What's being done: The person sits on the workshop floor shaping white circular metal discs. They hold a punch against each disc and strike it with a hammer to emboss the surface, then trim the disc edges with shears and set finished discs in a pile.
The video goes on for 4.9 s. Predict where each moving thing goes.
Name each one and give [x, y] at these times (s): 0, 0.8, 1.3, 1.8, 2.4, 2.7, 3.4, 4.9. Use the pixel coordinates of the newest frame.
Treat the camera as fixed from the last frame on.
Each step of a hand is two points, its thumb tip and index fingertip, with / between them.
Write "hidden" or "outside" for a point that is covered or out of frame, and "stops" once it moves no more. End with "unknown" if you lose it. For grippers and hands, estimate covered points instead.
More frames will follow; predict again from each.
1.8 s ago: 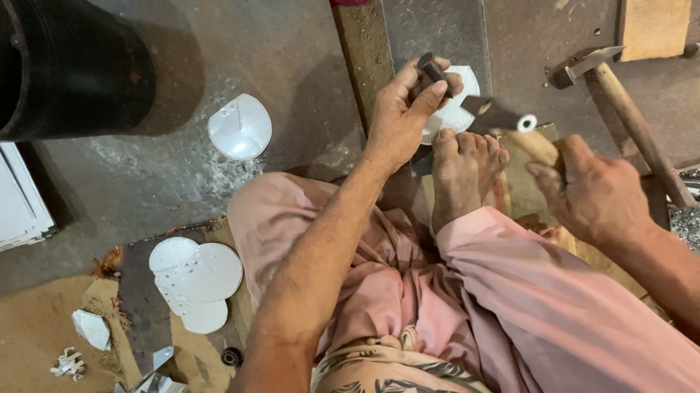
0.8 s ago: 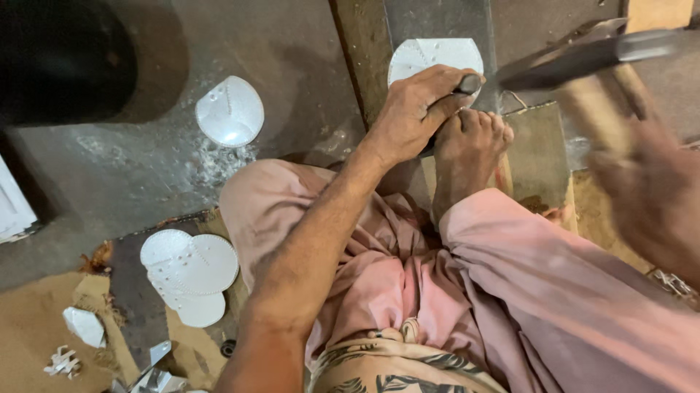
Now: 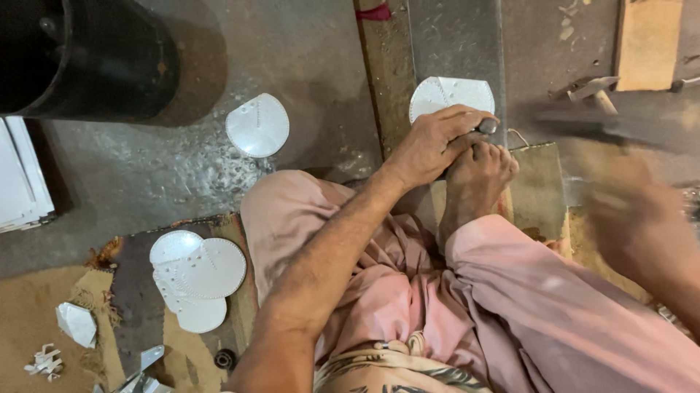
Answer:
wooden-handled hammer with long dark head: [618, 164] [565, 137] [623, 119] [611, 110] [593, 206] stops
steel punch: [486, 128] [406, 104] [425, 117] [380, 101] [387, 132] [341, 116] hidden [398, 143]
perforated white metal disc: [451, 100] [451, 100] [451, 100] [451, 100] [448, 122] [517, 30] [518, 99] [468, 113]
white metal disc: hidden hidden hidden hidden [419, 126] [392, 83] [232, 63] [232, 63]
white metal disc: [257, 126] [257, 126] [257, 126] [257, 126] [257, 126] [257, 126] [263, 129] [469, 93]
left hand: [482, 141]/[492, 119] [414, 119]/[418, 101] [427, 127]/[431, 108] [405, 99]/[405, 95] [415, 126]/[401, 130] [361, 96]/[362, 109] [273, 145]/[229, 121] [422, 118]/[431, 88]
right hand: [580, 185]/[602, 186] [566, 173]/[574, 182] [567, 164]/[582, 172] [595, 147]/[587, 177] [482, 118]/[496, 93] [539, 59]/[539, 47] [506, 102]/[503, 100] [500, 107]/[528, 91]

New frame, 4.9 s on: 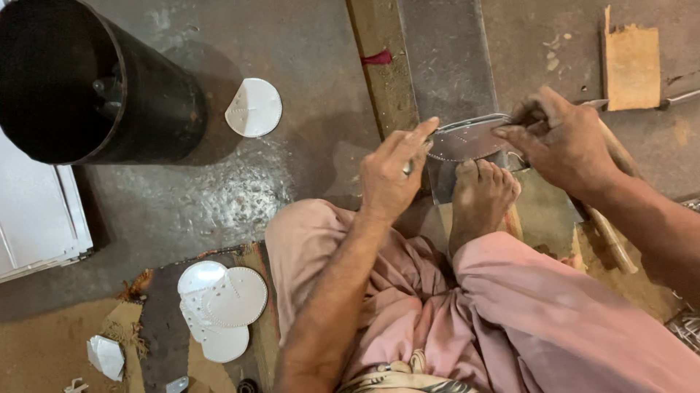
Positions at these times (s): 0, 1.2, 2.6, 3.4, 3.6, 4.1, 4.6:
wooden-handled hammer with long dark head: [599, 224] [599, 224] [599, 224] [599, 224] [599, 224] [597, 199] [608, 165]
steel punch: [407, 168] hidden [412, 145] [357, 140] [344, 139] [475, 118] [488, 137]
left hand: [427, 145]/[433, 119] [441, 163]/[442, 148] [436, 167]/[412, 120] [361, 119]/[349, 121] [351, 137]/[337, 117] [483, 132]/[489, 111] [488, 148]/[491, 126]
right hand: [498, 132]/[521, 116] [532, 148]/[514, 131] [506, 147]/[497, 98] [516, 156]/[526, 112] [566, 168]/[582, 156] [572, 192]/[589, 192] [588, 188]/[609, 191]

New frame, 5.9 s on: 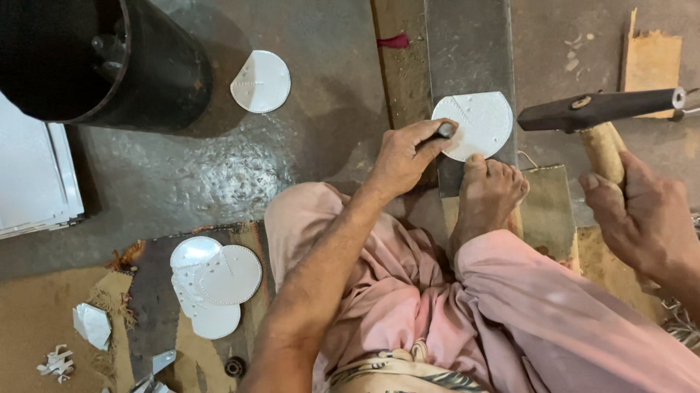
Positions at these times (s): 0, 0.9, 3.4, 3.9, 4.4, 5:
wooden-handled hammer with long dark head: [602, 153] [596, 162] hidden [680, 142] stops
steel punch: [444, 131] [416, 132] [162, 239] [407, 172] [438, 147] hidden
perforated white metal disc: [474, 126] [472, 126] hidden [482, 140] [491, 120] [505, 137]
white metal disc: [230, 275] [230, 275] [190, 236] [432, 135] hidden hidden
left hand: [449, 142]/[451, 123] [433, 124]/[428, 107] [174, 234]/[170, 231] [447, 179]/[443, 161] [451, 138]/[449, 96] [448, 151]/[465, 128]
right hand: [592, 181]/[600, 177] [581, 167]/[598, 152] unknown

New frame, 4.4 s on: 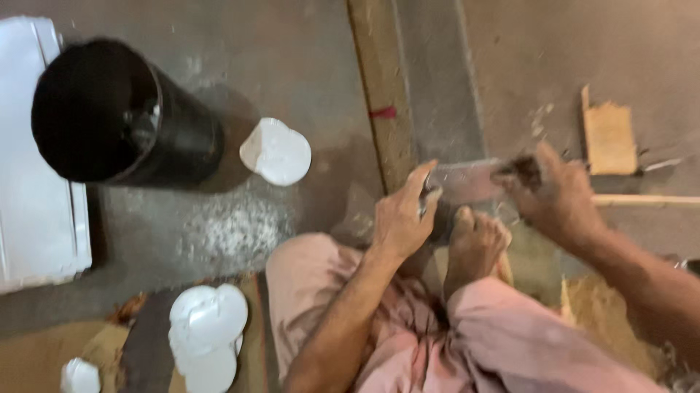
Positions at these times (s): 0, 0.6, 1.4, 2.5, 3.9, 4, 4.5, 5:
wooden-handled hammer with long dark head: [623, 200] [623, 200] [623, 200] [623, 200] [623, 200] [623, 200] [586, 218] [573, 224]
steel punch: [423, 204] hidden hidden [412, 204] [396, 199] [395, 199] [427, 165] [477, 187]
perforated white metal disc: [468, 180] [474, 196] [477, 194] [454, 186] stops
left hand: [434, 196]/[429, 161] [433, 207]/[445, 188] [438, 206]/[443, 191] [430, 216]/[416, 170] [428, 216]/[408, 173] [414, 208]/[397, 179] [438, 176]/[438, 156] [478, 195]/[482, 179]
right hand: [499, 181]/[519, 169] [521, 198]/[529, 190] [523, 201]/[527, 189] [487, 178]/[491, 168] [482, 173]/[481, 167] [495, 170]/[493, 167] [582, 221]/[578, 214] [560, 251]/[588, 263]

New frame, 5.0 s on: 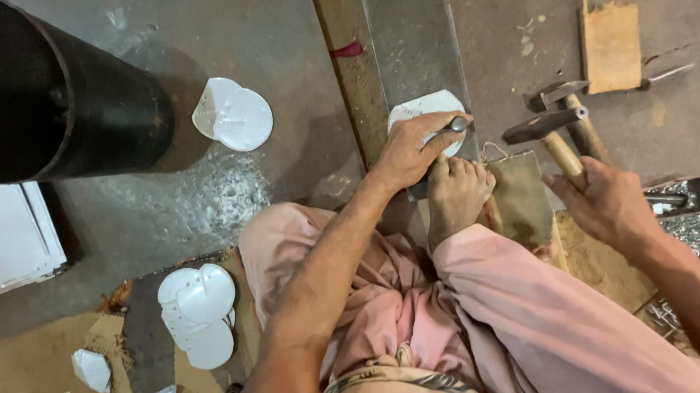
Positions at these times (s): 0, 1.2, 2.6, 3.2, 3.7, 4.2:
wooden-handled hammer with long dark head: [563, 156] [532, 154] [606, 159] stops
steel punch: [456, 126] [405, 136] hidden [194, 171] hidden hidden
perforated white metal disc: [427, 111] [427, 111] [493, 41] [448, 160] [427, 192] [405, 225]
white metal disc: hidden hidden [426, 126] [204, 129] stops
white metal disc: [206, 294] [206, 294] [206, 294] [206, 294] [206, 282] [174, 231]
left hand: [458, 135]/[463, 116] [406, 145]/[409, 127] [401, 133]/[385, 125] [209, 158]/[190, 158] [234, 285]/[170, 285] [150, 252]/[147, 246]
right hand: [551, 184]/[582, 193] [534, 171]/[555, 170] [536, 44]/[533, 34] [491, 139]/[485, 130] unknown

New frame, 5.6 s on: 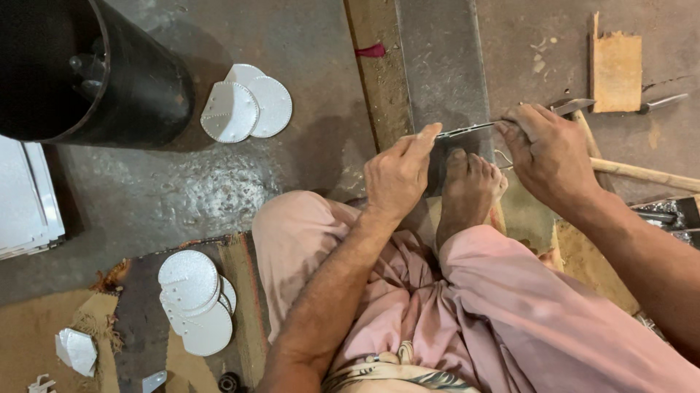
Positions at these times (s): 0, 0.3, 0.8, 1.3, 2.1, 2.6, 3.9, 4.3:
wooden-handled hammer with long dark head: [618, 169] [618, 169] [618, 169] [618, 169] [618, 169] [618, 169] [579, 163] [679, 165]
perforated white metal disc: [468, 130] [461, 136] [463, 128] [456, 133] [443, 135] [445, 133] [444, 119] [444, 119]
left hand: [426, 150]/[437, 124] [422, 151]/[431, 128] [424, 147]/[433, 124] [415, 144]/[419, 119] [419, 156]/[404, 117] [426, 165]/[405, 112] [468, 145]/[474, 126] [470, 149]/[476, 132]
right hand: [499, 127]/[505, 122] [503, 142]/[494, 122] [509, 125]/[499, 115] [496, 117]/[497, 112] [476, 113]/[479, 105] [481, 115]/[481, 110] [560, 185]/[583, 184] [581, 188]/[599, 190]

